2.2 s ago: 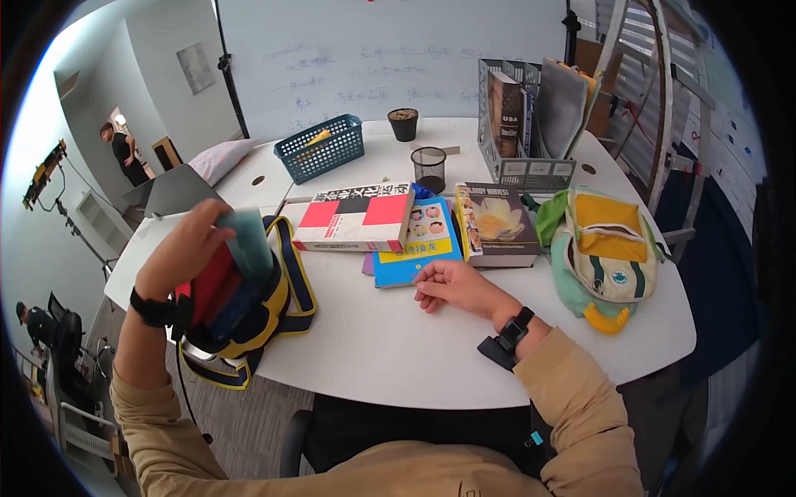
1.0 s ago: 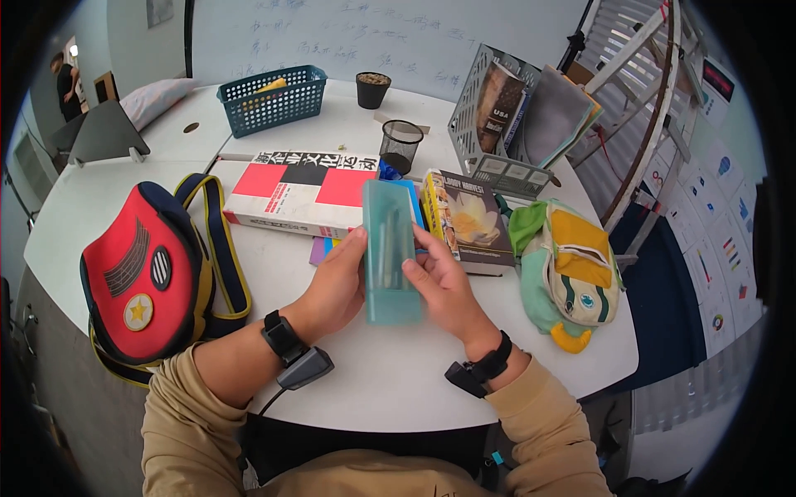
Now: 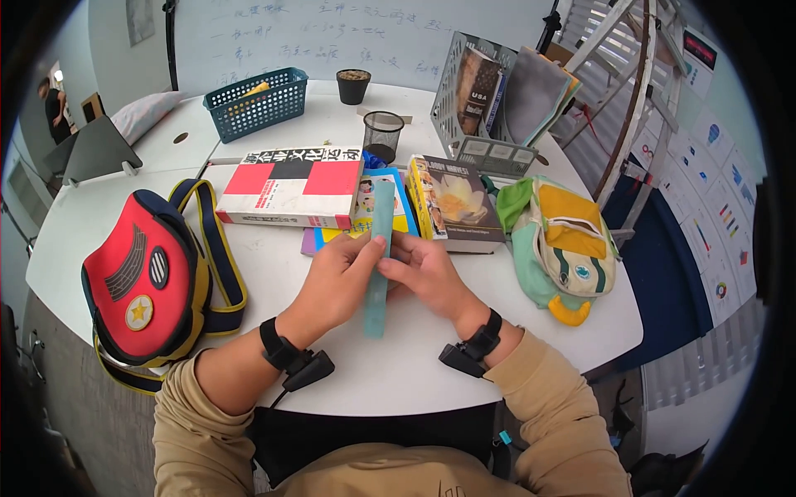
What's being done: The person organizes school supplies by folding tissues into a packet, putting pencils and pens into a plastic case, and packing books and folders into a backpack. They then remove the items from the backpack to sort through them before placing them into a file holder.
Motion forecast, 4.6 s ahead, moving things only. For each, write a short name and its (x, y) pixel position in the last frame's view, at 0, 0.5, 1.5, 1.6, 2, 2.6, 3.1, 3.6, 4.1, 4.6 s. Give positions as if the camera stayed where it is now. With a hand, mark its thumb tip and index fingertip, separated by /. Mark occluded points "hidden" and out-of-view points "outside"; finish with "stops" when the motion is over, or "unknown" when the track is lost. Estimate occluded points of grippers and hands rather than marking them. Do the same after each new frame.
translucent teal pencil case: (379, 256) (394, 243) (427, 189) (419, 180) (415, 172) (418, 171) (365, 270) (379, 255) (376, 211) (392, 168)
bunch of pens and pencils: (382, 243) (385, 239) hidden hidden hidden hidden hidden (393, 210) stops
left hand: (382, 242)/(383, 254) (343, 211)/(356, 231) (353, 201)/(368, 198) (352, 202)/(364, 193) (350, 203)/(349, 178) (373, 224)/(351, 166) (384, 272)/(398, 212) (360, 254)/(394, 217) (319, 215)/(331, 167) (319, 209)/(310, 166)
right hand: (381, 260)/(372, 238) (421, 224)/(390, 218) (422, 217)/(415, 213) (415, 220)/(417, 213) (415, 216)/(421, 209) (415, 220)/(421, 206) (404, 232)/(404, 198) (391, 253)/(373, 243) (422, 213)/(402, 212) (462, 149)/(457, 154)

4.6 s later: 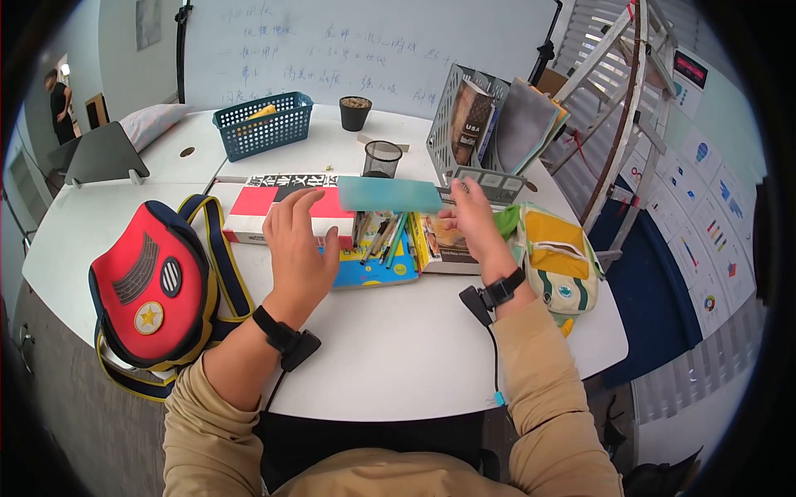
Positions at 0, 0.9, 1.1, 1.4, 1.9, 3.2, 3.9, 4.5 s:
red and navy backpack with yellow trim: (153, 288) (158, 276) (153, 277) (154, 282) (149, 279) (139, 278) (123, 255) (115, 222)
left hand: (326, 231)/(320, 194) (202, 330)/(187, 287) (167, 329)/(162, 297) (178, 299)/(168, 280) (178, 325)/(159, 261) (132, 283)/(143, 271) (79, 236)/(94, 236) (68, 220)/(77, 203)
right hand: (455, 180)/(450, 183) (375, 266)/(367, 297) (375, 267)/(367, 296) (374, 269)/(366, 297) (373, 272)/(364, 298) (366, 285)/(360, 302) (364, 289)/(360, 303) (362, 291)/(360, 304)

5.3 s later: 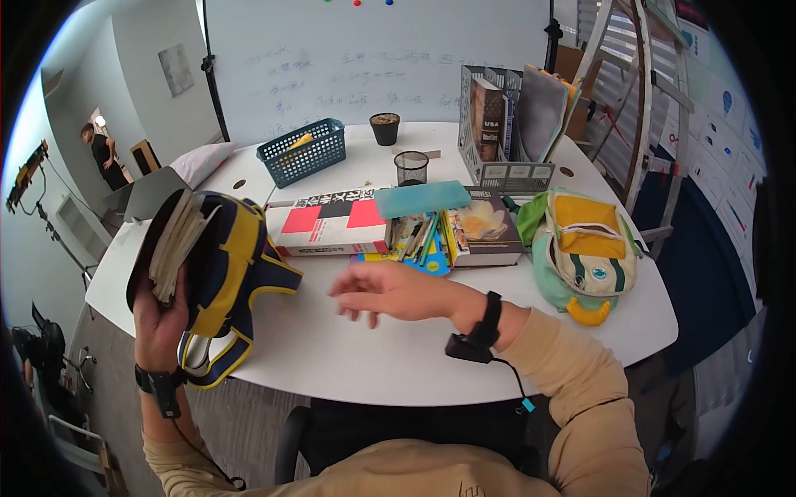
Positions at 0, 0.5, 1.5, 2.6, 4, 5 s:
red and navy backpack with yellow trim: (214, 263) (238, 254) (189, 282) stops
orange and blue book: hidden (200, 249) (285, 239) (457, 197) stops
worn coverless booklet with scribbles: hidden hidden hidden (392, 233) (408, 319) (408, 319)
yellowed booklet with highlighted text: hidden hidden hidden (342, 186) (355, 301) (355, 301)
coverless book with white printed pages: hidden hidden hidden (285, 173) (389, 238) (387, 257)
clear plastic folder with white papers: hidden hidden hidden hidden (270, 168) (329, 218)
left hand: (146, 264)/(158, 252) (165, 273)/(188, 264) (276, 274)/(263, 241) (289, 191)/(283, 192) (267, 202)/(274, 198) (310, 217)/(288, 200)
right hand: (342, 299)/(331, 296) (243, 254)/(237, 257) (295, 254)/(311, 216) (416, 234)/(425, 191) (400, 246)/(419, 227) (413, 253)/(435, 233)

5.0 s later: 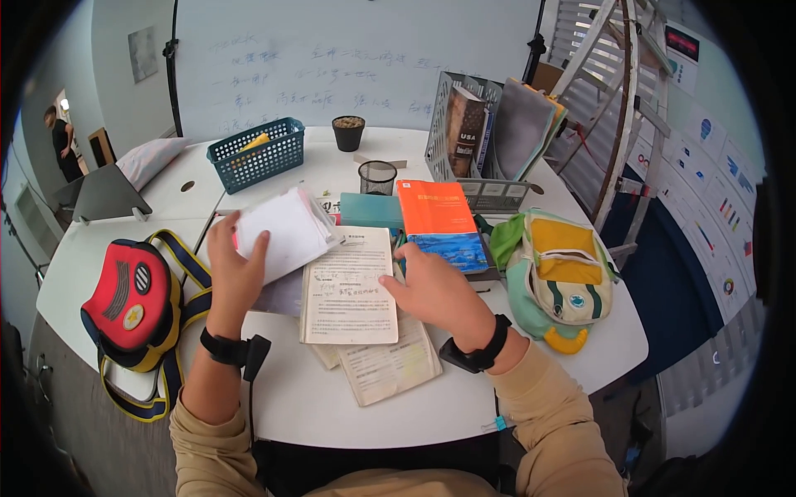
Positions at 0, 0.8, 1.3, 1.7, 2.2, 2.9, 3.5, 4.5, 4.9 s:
orange and blue book: (443, 225) (443, 225) (442, 228) (441, 226) (437, 222) (425, 242) stops
coverless book with white printed pages: (351, 286) (298, 331) stops
clear plastic folder with white papers: (284, 235) (248, 243) (237, 254) stops
thick book with lotus flower cover: (481, 272) (481, 272) (411, 263) (418, 256) (427, 247) (430, 257) stops
thick brown hardcover book: (465, 132) (465, 132) (465, 132) (465, 132) (465, 132) (465, 132) (465, 132) (466, 126) (487, 85)
white book with blue spine and sepia photo: (486, 139) (486, 139) (486, 139) (486, 139) (486, 139) (486, 139) hidden hidden (490, 25)
left hand: (263, 237)/(238, 215) (294, 323)/(265, 242) (301, 303)/(274, 237) (306, 276)/(290, 236) stops
right hand: (383, 285)/(407, 260) (389, 297)/(392, 267) (426, 296)/(438, 254) (429, 270)/(425, 232) (448, 251)/(446, 234) (372, 241)/(370, 228) (401, 167)/(405, 165) (462, 117)/(481, 119) (498, 61)/(524, 65)

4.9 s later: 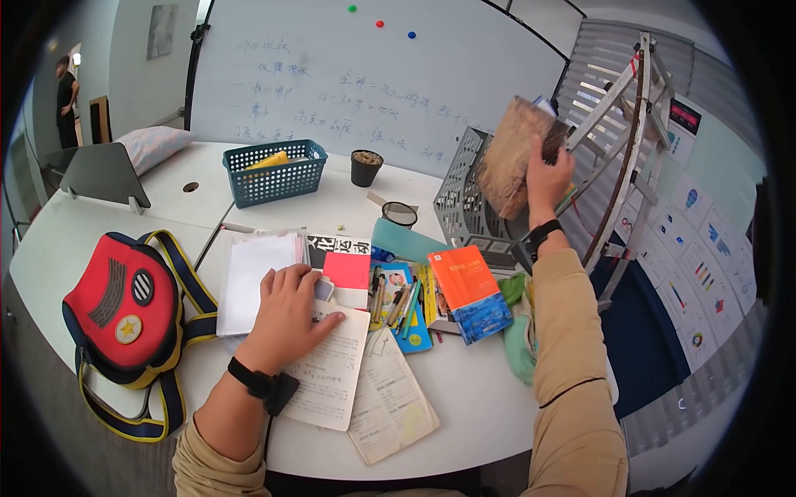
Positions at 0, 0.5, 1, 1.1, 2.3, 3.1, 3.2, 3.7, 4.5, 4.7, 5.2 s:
thick brown hardcover book: (517, 157) (433, 194) (356, 249) (342, 241) (322, 234) stops
white book with blue spine and sepia photo: (542, 109) (352, 199) (457, 230) (456, 244) (467, 346) stops
gray fabric document bag with blue zipper: (539, 192) (539, 192) (539, 192) (539, 192) (546, 170) (449, 226) (447, 266) (416, 264) (351, 276) (351, 288) (349, 290)
yellow fabric document bag with green zipper: (569, 189) (569, 189) (569, 189) (569, 189) (581, 147) (564, 113) (512, 138) (471, 130) (460, 262) (458, 266) (465, 271)
left hand: (337, 317)/(318, 273) (346, 309)/(321, 258) (307, 262)/(296, 240) (299, 257)/(297, 245) (280, 255)/(289, 266) (274, 261)/(313, 243) (289, 268)/(330, 257) (323, 277)/(319, 246) (267, 256)/(279, 262) (261, 246)/(273, 279) (244, 243)/(259, 277)
right hand: (535, 138)/(554, 144) (499, 144)/(486, 153) (490, 188)/(491, 176) (487, 205)/(486, 193) (565, 176)/(563, 186) (555, 134)/(545, 154) (513, 161)/(508, 181) (523, 175)/(513, 201) (509, 240)/(508, 254) (514, 246)/(522, 244) (511, 264)/(507, 273)

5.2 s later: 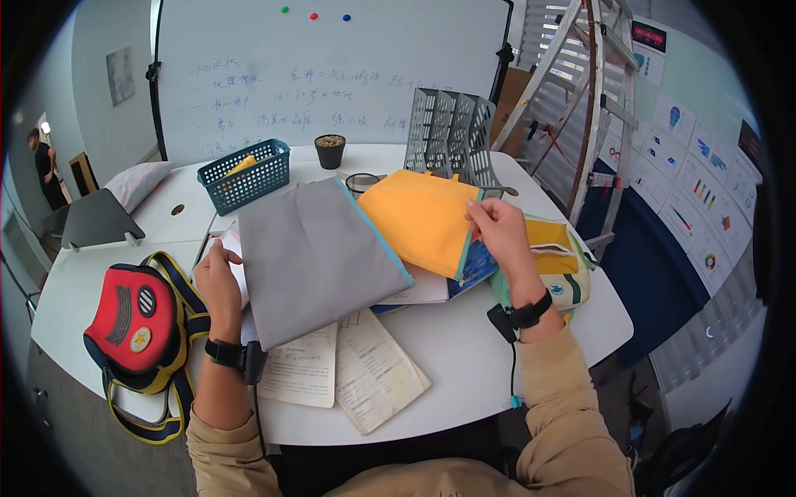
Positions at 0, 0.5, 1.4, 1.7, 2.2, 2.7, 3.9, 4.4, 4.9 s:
gray fabric document bag with blue zipper: (316, 261) (321, 260) (346, 283) (346, 283) (346, 283) (355, 288) (374, 297) (359, 285) (328, 261)
yellow fabric document bag with green zipper: (422, 221) (425, 223) (443, 220) (443, 220) (443, 220) (443, 220) (443, 220) (449, 227) (442, 229)
left hand: (215, 239)/(235, 267) (280, 254)/(246, 236) (256, 243)/(248, 240) (255, 243)/(252, 246) (268, 250)/(265, 255) (274, 267)/(276, 268) (309, 270)/(291, 297) (298, 262)/(289, 272) (255, 238)/(259, 238)
right hand: (468, 205)/(468, 215) (460, 248)/(471, 239) (436, 285)/(445, 292) (459, 259)/(450, 282) (441, 272)/(446, 288) (421, 315)/(444, 310) (437, 281)/(453, 292) (480, 235)/(508, 224) (474, 244)/(498, 236)

